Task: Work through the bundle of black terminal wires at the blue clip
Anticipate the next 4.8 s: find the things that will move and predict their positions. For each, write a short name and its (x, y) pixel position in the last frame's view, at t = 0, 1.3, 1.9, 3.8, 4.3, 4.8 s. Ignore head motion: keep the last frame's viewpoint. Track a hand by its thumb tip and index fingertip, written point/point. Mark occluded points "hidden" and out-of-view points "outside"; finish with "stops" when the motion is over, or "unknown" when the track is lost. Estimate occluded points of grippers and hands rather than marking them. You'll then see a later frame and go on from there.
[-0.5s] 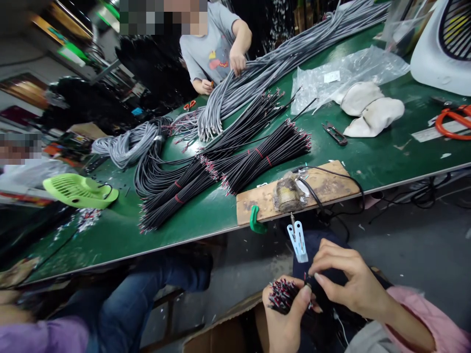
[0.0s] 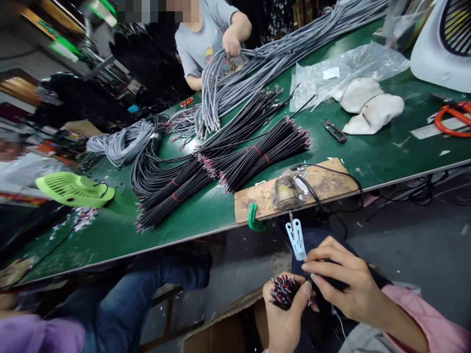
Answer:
bundle of black terminal wires: (285, 291) (274, 297) (274, 281) hidden hidden (284, 284)
left hand: (306, 282)/(304, 287) (305, 283)/(301, 288) (299, 266)/(300, 272) unknown
right hand: (315, 276)/(302, 271) (302, 233)/(297, 245) (308, 215)/(299, 241) unknown

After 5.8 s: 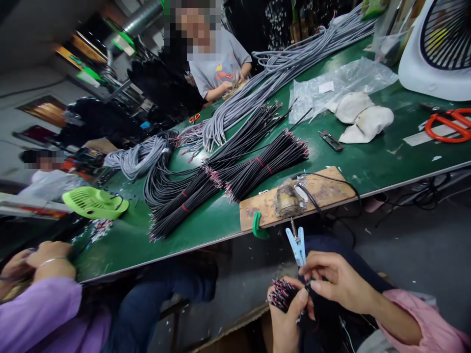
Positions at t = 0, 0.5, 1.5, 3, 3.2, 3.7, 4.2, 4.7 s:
bundle of black terminal wires: (283, 295) (285, 290) (276, 289) (289, 298) (278, 300) (278, 285) (289, 292) (289, 290)
left hand: (303, 289)/(304, 293) (306, 284)/(304, 288) (304, 278)/(301, 280) (314, 288)/(310, 293) (309, 283)/(304, 289) (306, 274)/(303, 280) (307, 283)/(303, 290) (308, 284)/(303, 288)
right hand: (306, 285)/(301, 283) (309, 273)/(311, 285) (308, 232)/(300, 248) (306, 269)/(306, 281) (301, 234)/(285, 248) (306, 224)/(294, 241) (307, 268)/(304, 276) (318, 281)/(309, 295)

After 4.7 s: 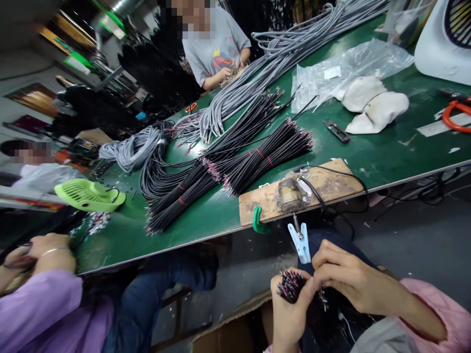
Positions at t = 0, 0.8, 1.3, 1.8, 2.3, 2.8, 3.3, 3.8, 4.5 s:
bundle of black terminal wires: (291, 285) (279, 282) (279, 284) (283, 288) (296, 284) (291, 291) (291, 292) (287, 292) (282, 296)
left hand: (310, 280)/(305, 284) (305, 273)/(301, 276) (305, 272)/(302, 276) (307, 280)/(303, 286) (314, 278)/(300, 275) (310, 283)/(297, 283) (310, 285)/(297, 285) (308, 286)/(299, 286) (310, 284)/(308, 286)
right hand: (322, 278)/(312, 292) (292, 227)/(297, 248) (311, 218)/(302, 242) (310, 270)/(309, 278) (305, 264)/(312, 275) (314, 266)/(310, 274) (313, 269)/(311, 278) (314, 269)/(309, 276) (306, 234)/(302, 251)

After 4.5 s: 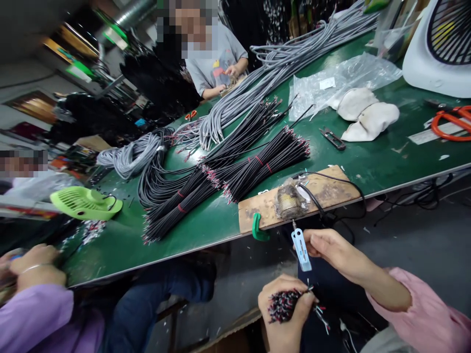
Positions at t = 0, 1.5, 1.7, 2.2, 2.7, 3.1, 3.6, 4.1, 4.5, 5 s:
bundle of black terminal wires: (283, 306) (292, 293) (286, 296) (289, 294) (286, 296) (280, 295) (286, 295) (281, 299) (282, 289) (287, 297)
left hand: (311, 292)/(309, 294) (315, 287)/(303, 288) (309, 289)/(295, 290) (310, 286)/(297, 293) (308, 289)/(300, 293) (304, 285)/(297, 294) (306, 284)/(300, 290) (311, 290)/(306, 293) (307, 274)/(307, 286) (309, 284)/(305, 297)
right hand: (305, 241)/(302, 258) (310, 273)/(318, 288) (312, 276)/(318, 291) (313, 274)/(311, 285) (310, 276)/(306, 280) (316, 276)/(313, 281) (310, 273)/(312, 287) (299, 238)/(304, 252) (299, 233)/(297, 252) (309, 262)/(311, 268)

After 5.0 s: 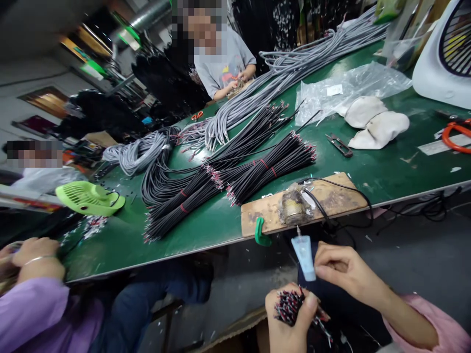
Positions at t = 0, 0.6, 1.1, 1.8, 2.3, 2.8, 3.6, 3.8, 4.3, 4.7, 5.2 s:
bundle of black terminal wires: (288, 307) (289, 305) (281, 316) (291, 309) (292, 302) (291, 309) (290, 310) (283, 309) (286, 307) (282, 308) (289, 312)
left hand: (312, 295)/(307, 308) (310, 295)/(305, 299) (310, 294)/(306, 300) (316, 295)/(315, 300) (305, 294)/(292, 297) (310, 299)/(306, 307) (312, 295)/(311, 305) (307, 295)/(308, 306) (311, 298)/(309, 306) (308, 298)/(304, 303) (317, 301)/(312, 306)
right hand: (313, 271)/(313, 277) (314, 283)/(316, 295) (298, 242)/(307, 262) (322, 283)/(311, 283) (319, 309)/(315, 320) (318, 289)/(320, 302) (317, 285)/(316, 296) (316, 285)/(318, 300) (314, 285)/(315, 298) (314, 287)/(307, 291) (312, 287)/(312, 294)

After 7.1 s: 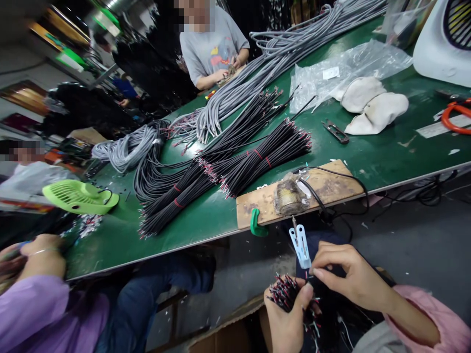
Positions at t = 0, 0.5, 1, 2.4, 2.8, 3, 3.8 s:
bundle of black terminal wires: (285, 292) (285, 292) (277, 301) (282, 290) (285, 292) (288, 297) (278, 286)
left hand: (306, 283)/(293, 286) (307, 283)/(300, 290) (311, 285)/(307, 290) (304, 278)/(299, 286) (306, 280)/(300, 287) (313, 284)/(309, 289) (301, 275)/(297, 276)
right hand: (312, 272)/(313, 283) (310, 279)/(311, 283) (304, 234)/(298, 254) (310, 269)/(314, 282) (311, 270)/(309, 278) (310, 273)/(311, 281) (308, 221)/(293, 244)

